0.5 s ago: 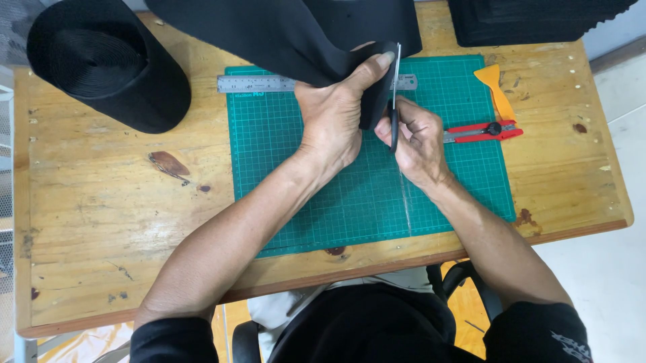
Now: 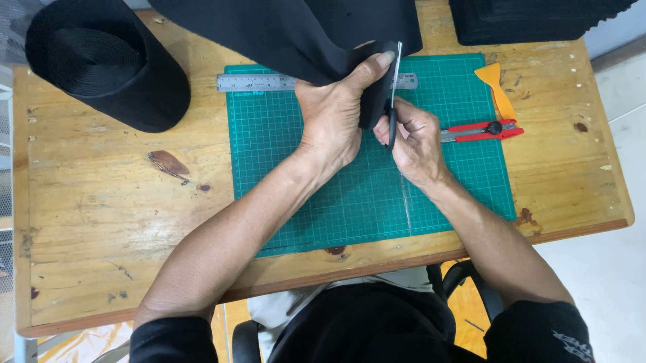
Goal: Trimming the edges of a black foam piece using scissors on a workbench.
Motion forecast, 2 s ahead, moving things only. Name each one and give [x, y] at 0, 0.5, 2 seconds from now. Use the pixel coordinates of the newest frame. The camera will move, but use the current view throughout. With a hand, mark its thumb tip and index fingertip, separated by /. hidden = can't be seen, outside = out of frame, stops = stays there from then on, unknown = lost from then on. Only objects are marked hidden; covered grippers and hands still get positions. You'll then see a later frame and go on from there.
black foam sheet: [318, 42] [317, 38] [335, 39]
black-handled scissors: [394, 99] [446, 74] [393, 104]
left hand: [389, 55]/[367, 56] [391, 51]/[372, 41] [372, 64]/[344, 43]
right hand: [379, 114]/[385, 140] [428, 92]/[406, 110] [388, 127]/[390, 138]

